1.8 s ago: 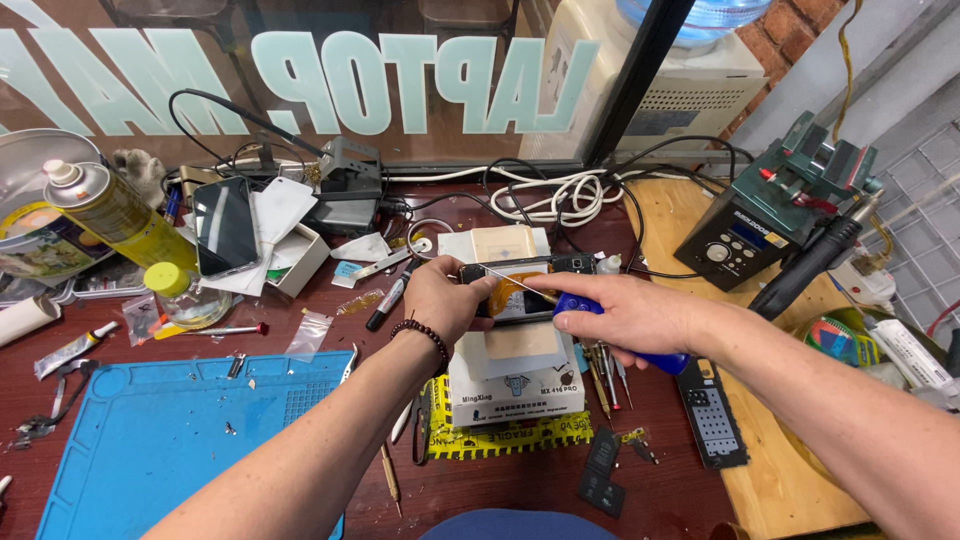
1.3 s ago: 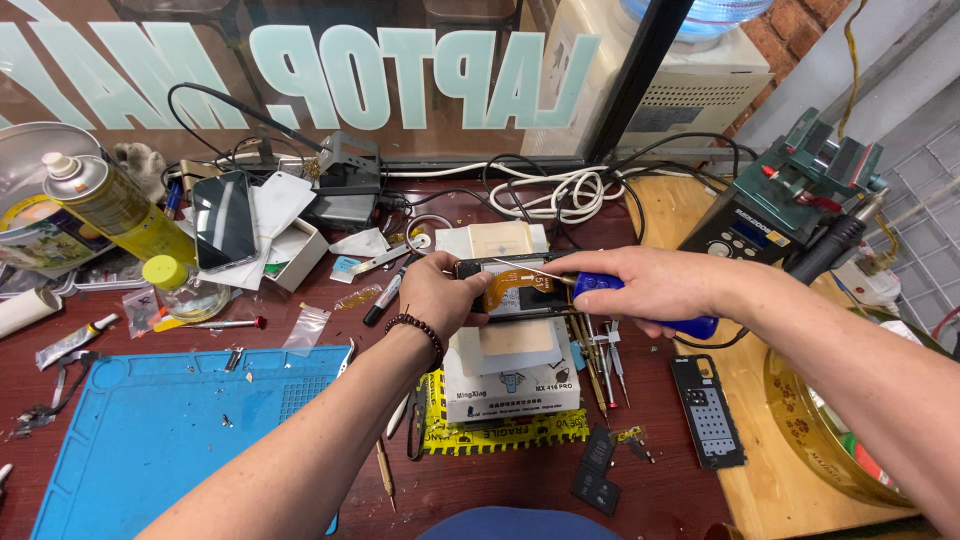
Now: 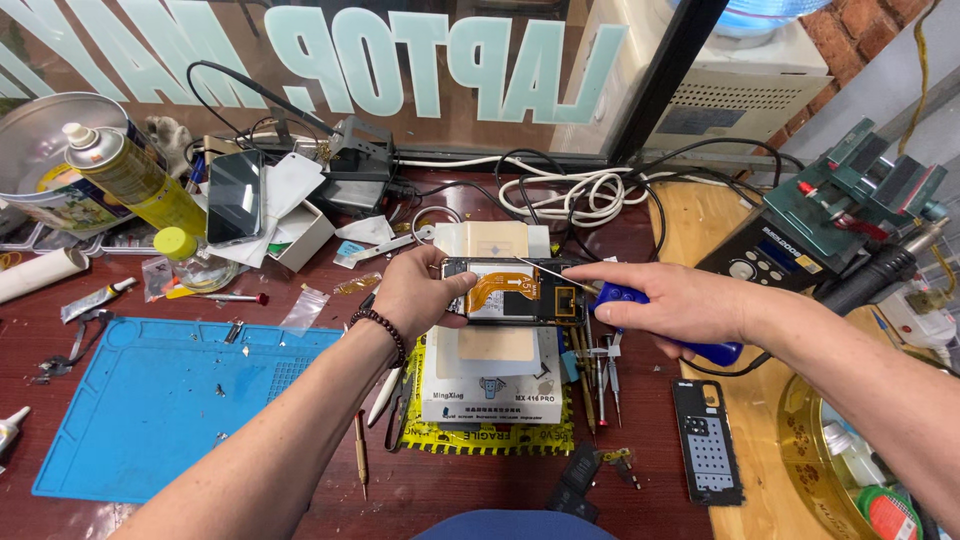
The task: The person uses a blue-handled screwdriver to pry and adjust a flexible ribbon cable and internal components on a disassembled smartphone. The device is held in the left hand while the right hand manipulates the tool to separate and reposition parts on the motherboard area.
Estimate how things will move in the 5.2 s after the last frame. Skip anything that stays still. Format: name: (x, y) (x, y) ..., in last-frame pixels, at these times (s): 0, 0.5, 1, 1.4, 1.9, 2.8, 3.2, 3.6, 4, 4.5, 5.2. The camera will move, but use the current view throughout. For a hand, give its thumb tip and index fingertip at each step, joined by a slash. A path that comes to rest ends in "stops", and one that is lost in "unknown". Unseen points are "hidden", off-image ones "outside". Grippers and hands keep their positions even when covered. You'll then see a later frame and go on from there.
blue-handled screwdriver: (642, 310) (645, 307) (644, 312) (643, 317) (638, 322) (655, 302) (653, 304) (641, 295) (617, 346) (601, 372) (609, 388)
disassembled smartphone with orange ribbon cable: (513, 293) (514, 289) (514, 287) (514, 288) (513, 287) (515, 287) (514, 286) (515, 286) (513, 287) (527, 286) (534, 292)
left hand: (475, 276)/(466, 276) (476, 273)/(460, 279) (476, 273)/(463, 276) (477, 272)/(463, 277) (477, 272)/(462, 278) (477, 270)/(461, 276) (477, 273)/(462, 276) (478, 273)/(464, 275) (477, 271)/(462, 278) (491, 268)/(475, 274) (505, 276)/(487, 279)
right hand: (590, 318)/(557, 269) (592, 315)/(557, 269) (595, 316)/(565, 270) (594, 320)/(564, 275) (588, 325)/(557, 277) (602, 310)/(566, 269) (599, 312)/(565, 269) (591, 302)/(557, 266) (564, 336)/(559, 286) (553, 339)/(567, 297) (566, 348)/(586, 308)

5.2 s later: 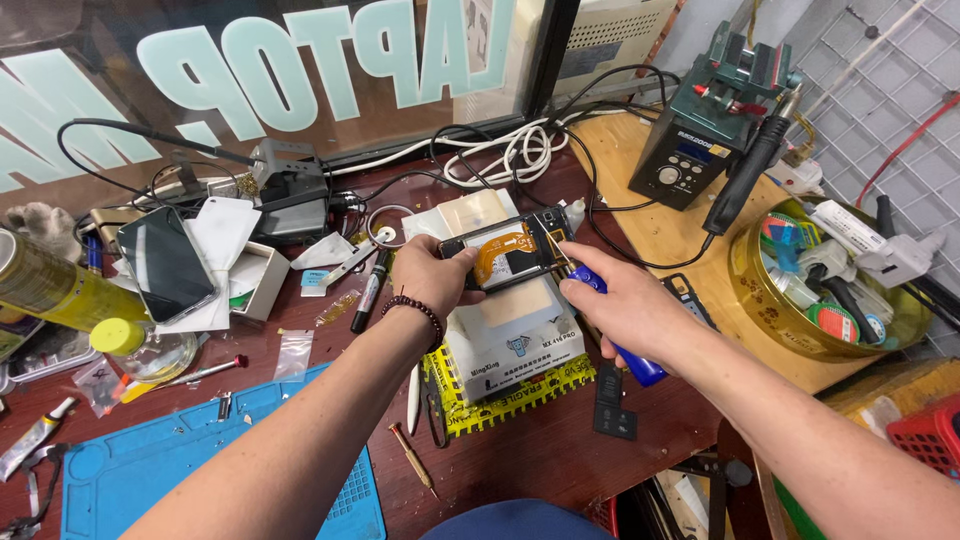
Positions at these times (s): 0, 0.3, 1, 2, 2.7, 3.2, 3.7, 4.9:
blue-handled screwdriver: (606, 307) (601, 307) (602, 304) (596, 305) (593, 308) (587, 311) stops
right hand: (560, 287)/(560, 249) (558, 287)/(557, 250) (559, 286)/(557, 247) (553, 287)/(548, 246) (549, 291)/(545, 250) (546, 292)/(542, 253) (546, 293)/(542, 252) (538, 295)/(533, 252)

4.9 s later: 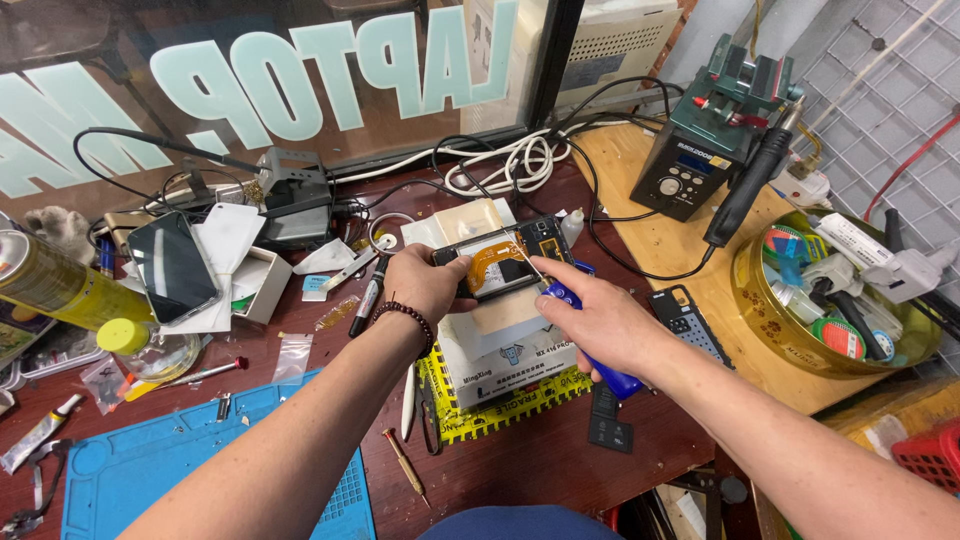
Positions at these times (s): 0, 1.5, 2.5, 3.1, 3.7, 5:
blue-handled screwdriver: (579, 321) (577, 321) (464, 355) (426, 396) (598, 302) (598, 335)
left hand: (466, 255)/(452, 268) (468, 256)/(453, 270) (371, 259)/(383, 257) (349, 322)/(355, 314) (328, 334)/(331, 349) (536, 289)/(499, 253)
right hand: (534, 304)/(531, 262) (533, 303)/(532, 263) (419, 335)/(412, 302) (377, 393)/(374, 345) (546, 281)/(540, 254) (566, 312)/(564, 274)

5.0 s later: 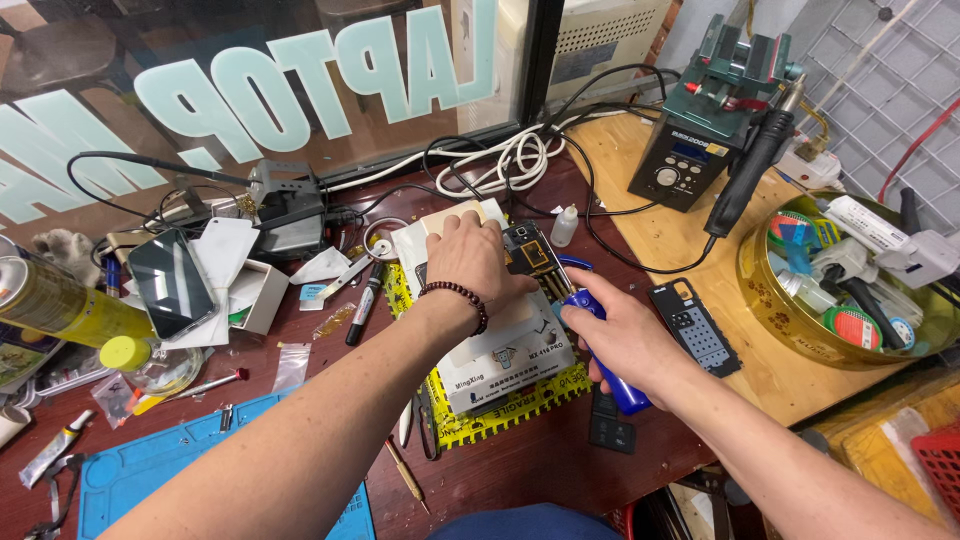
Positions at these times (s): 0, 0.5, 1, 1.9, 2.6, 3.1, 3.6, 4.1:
blue-handled screwdriver: (595, 333) (582, 321) (583, 319) (573, 308) (560, 301) (536, 315) (529, 317) (524, 333)
disassembled smartphone with orange ribbon cable: (507, 264) (492, 261) (496, 261) (486, 265) (492, 264) stops
left hand: (533, 288)/(494, 252) (533, 290)/(493, 243) (534, 288)/(495, 241) (472, 310)/(419, 262) (477, 314)/(426, 266) (481, 310)/(433, 263) stops
right hand: (561, 311)/(561, 271) (550, 296)/(553, 256) (552, 294)/(556, 257) (532, 301)/(520, 263) (515, 299)/(499, 266) (494, 313)/(475, 272) (490, 314)/(470, 271) (477, 329)/(465, 283)

